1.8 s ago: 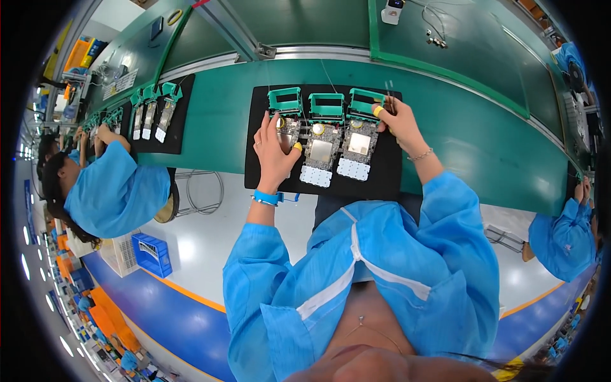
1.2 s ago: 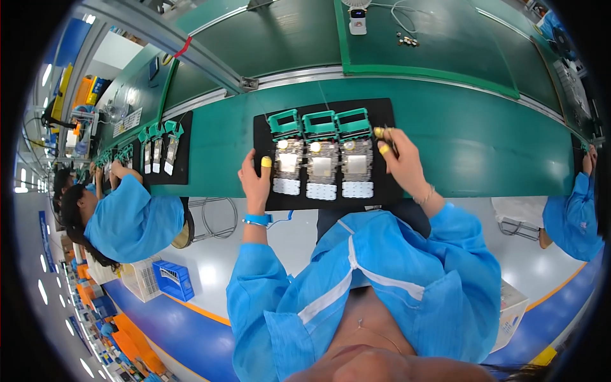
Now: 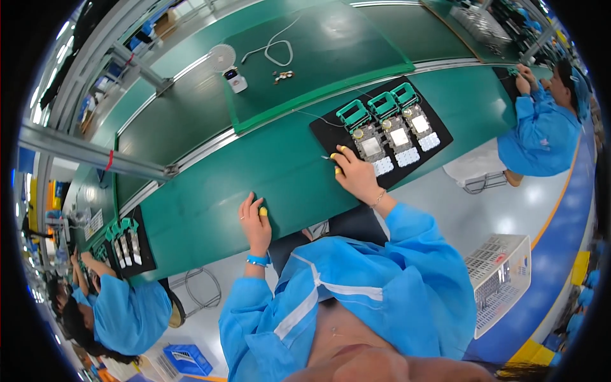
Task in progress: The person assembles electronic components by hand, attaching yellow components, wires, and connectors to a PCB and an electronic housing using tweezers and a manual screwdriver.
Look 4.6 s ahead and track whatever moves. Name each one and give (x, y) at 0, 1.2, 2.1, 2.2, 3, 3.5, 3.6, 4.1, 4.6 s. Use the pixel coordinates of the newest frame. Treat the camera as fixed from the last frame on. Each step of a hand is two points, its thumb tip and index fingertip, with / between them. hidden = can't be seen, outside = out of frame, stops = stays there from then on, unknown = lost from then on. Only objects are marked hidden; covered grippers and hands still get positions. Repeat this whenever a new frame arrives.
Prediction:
metal tweezers: (329, 159) hidden (226, 200) (225, 201) (120, 237) (118, 227) (117, 231) (121, 225) (126, 230)
black tray mat: (384, 132) (364, 118) (241, 140) stops
black tray mat: (131, 244) (131, 244) (109, 243) (110, 243) (107, 253) (117, 253) stops
circuit board with green housing: (134, 241) (134, 241) (134, 241) (134, 241) (134, 241) (113, 239) stops
left hand: (261, 213)/(261, 200) (189, 226)/(187, 217) (135, 255)/(123, 252) (135, 255)/(125, 253) (144, 270)/(136, 263) (124, 244)/(114, 234) (127, 242)/(115, 230) (130, 241)/(115, 228) (123, 239)/(117, 233)
right hand: (339, 169)/(335, 156) (362, 121)/(369, 115) (233, 202)/(225, 197) (232, 202)/(224, 198) (122, 241)/(123, 235) (122, 233)/(121, 225) (120, 236)/(120, 229) (124, 228)/(125, 224) (127, 233)/(128, 229)

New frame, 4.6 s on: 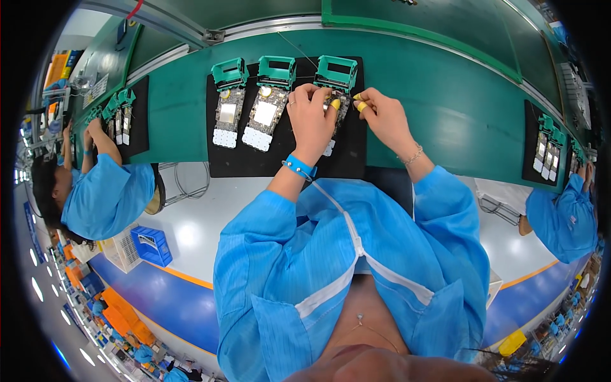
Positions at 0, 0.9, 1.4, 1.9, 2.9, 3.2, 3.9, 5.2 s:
metal tweezers: (353, 98) (356, 107) (359, 103) (358, 105) (298, 90) (306, 101) (303, 104) (303, 108)
circuit board with green housing: (334, 101) (338, 102) (334, 104) (333, 105) (324, 111) stops
circuit board with green housing: (268, 104) (268, 104) (268, 104) (268, 104) (277, 104) (279, 108) stops
left hand: (332, 106)/(329, 92) (336, 108)/(336, 103) (340, 129)/(324, 105) (339, 128)/(324, 104) (293, 117)/(281, 92) (290, 113)/(283, 101) (286, 108)/(282, 103) (286, 112)/(286, 108)
right hand: (358, 104)/(360, 99) (361, 113)/(363, 109) (370, 107)/(370, 104) (367, 115)/(366, 110) (308, 95)/(310, 89) (312, 105)/(317, 104) (312, 109)/(313, 111) (313, 114)/(312, 114)

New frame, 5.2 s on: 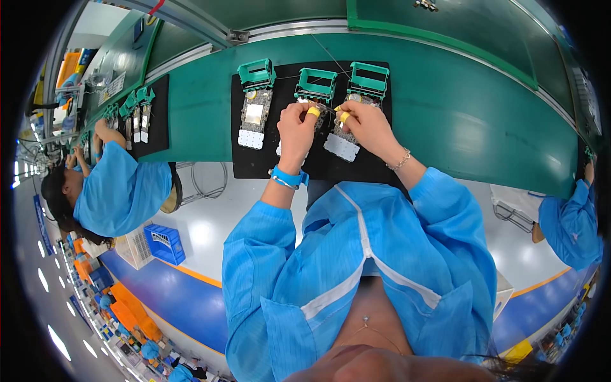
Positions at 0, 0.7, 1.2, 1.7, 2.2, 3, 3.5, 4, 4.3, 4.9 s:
metal tweezers: (331, 109) (335, 110) (337, 112) (328, 109) (288, 100) (293, 105) (298, 108) (300, 109) (307, 107) (331, 57)
circuit board with green housing: (311, 110) (311, 112) (310, 114) (299, 117) stops
circuit board with green housing: (255, 104) (255, 104) (255, 104) (257, 104) (270, 111) (270, 117) (272, 118) (271, 119) (271, 118) (268, 113)
left hand: (314, 112)/(313, 109) (321, 130)/(305, 110) (323, 130)/(307, 110) (274, 110)/(257, 95) (288, 120)/(269, 99) (278, 113)/(275, 109) (290, 129)/(270, 115) (290, 129)/(270, 116) (289, 129)/(269, 114) (282, 121)/(261, 104)
right hand: (342, 115)/(340, 115) (346, 116)/(345, 112) (345, 117)/(345, 113) (338, 116)/(336, 105) (302, 104)/(302, 98) (301, 110)/(304, 104) (309, 114)/(308, 107) (310, 115)/(309, 109) (319, 113)/(320, 100) (335, 74)/(343, 56)

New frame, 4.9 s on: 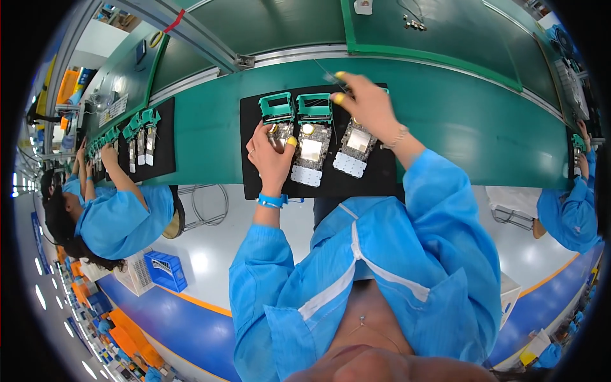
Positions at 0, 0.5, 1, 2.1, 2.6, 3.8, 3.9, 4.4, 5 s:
metal tweezers: (334, 80) (368, 91) (335, 145) (275, 119) (213, 119) (141, 155) stops
black tray mat: (319, 143) (318, 141) (318, 140) (297, 143) (249, 126) stops
black tray mat: (152, 141) (152, 141) (152, 141) (126, 159) (116, 167) (137, 164) stops
circuit board with green housing: (151, 137) (151, 137) (151, 137) (151, 137) (151, 137) (129, 157) (129, 158) (124, 160) (120, 163)
left hand: (288, 142)/(268, 127) (249, 152)/(236, 142) (258, 154)/(250, 135) (144, 169)/(145, 165) (141, 183)/(139, 180) (140, 162)/(135, 154) (140, 161)/(137, 156) (138, 161)/(139, 160) (143, 170)/(133, 160)
right hand: (339, 96)/(345, 79) (363, 102)/(361, 93) (326, 147)/(331, 135) (280, 132)/(277, 119) (210, 126)/(217, 116) (142, 159)/(144, 157) (142, 161)/(144, 158) (140, 165)/(142, 160) (143, 160)/(144, 158)

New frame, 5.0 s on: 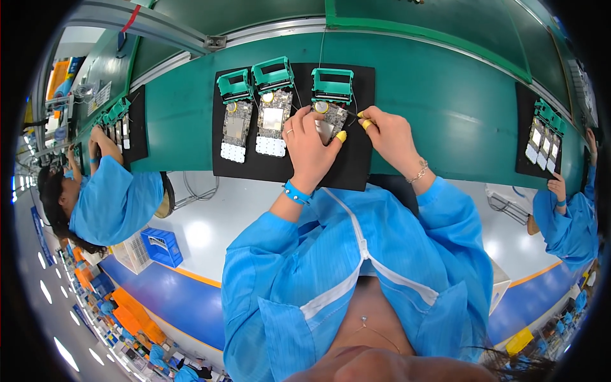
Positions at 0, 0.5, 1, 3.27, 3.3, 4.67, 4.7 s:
metal tweezers: (353, 115) (354, 117) (306, 100) (313, 98) (302, 99) (270, 109) (270, 109)
left hand: (337, 136)/(320, 116) (335, 135)/(317, 115) (295, 117)/(280, 95) (267, 124)/(248, 113) (265, 123)/(246, 110) (255, 120)/(251, 111) (254, 120)/(251, 112)
right hand: (364, 120)/(365, 117) (365, 128)/(365, 121) (314, 105)/(319, 100) (315, 106)/(317, 97) (305, 109)/(307, 100) (277, 113)/(281, 107) (277, 114)/(280, 108)

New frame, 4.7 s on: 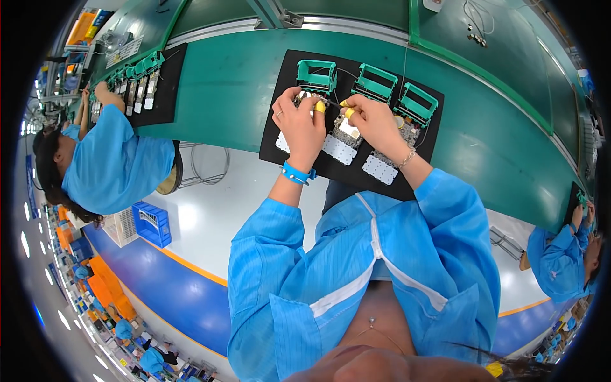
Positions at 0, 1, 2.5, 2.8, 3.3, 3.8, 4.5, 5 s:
metal tweezers: (337, 104) (344, 107) (411, 142) (296, 118) (290, 104) (288, 99) (292, 94) (181, 101)
black tray mat: (350, 122) (350, 122) (355, 124) (347, 123) (338, 116) (338, 111) (305, 117) (255, 97)
black tray mat: (156, 87) (156, 87) (156, 87) (156, 87) (156, 87) (107, 98) (119, 97) (122, 103)
left hand: (317, 111)/(317, 101) (319, 126)/(306, 102) (287, 116)/(277, 99) (275, 112)/(282, 98) (153, 98)/(139, 102) (129, 114)/(124, 117) (143, 123)/(138, 123) (140, 133)/(136, 130)
right hand: (344, 111)/(347, 106) (348, 111)/(351, 109) (403, 141)/(406, 132) (288, 133)/(299, 116) (284, 119)/(291, 105) (283, 115)/(289, 101) (289, 108)/(294, 98) (176, 99)/(186, 95)

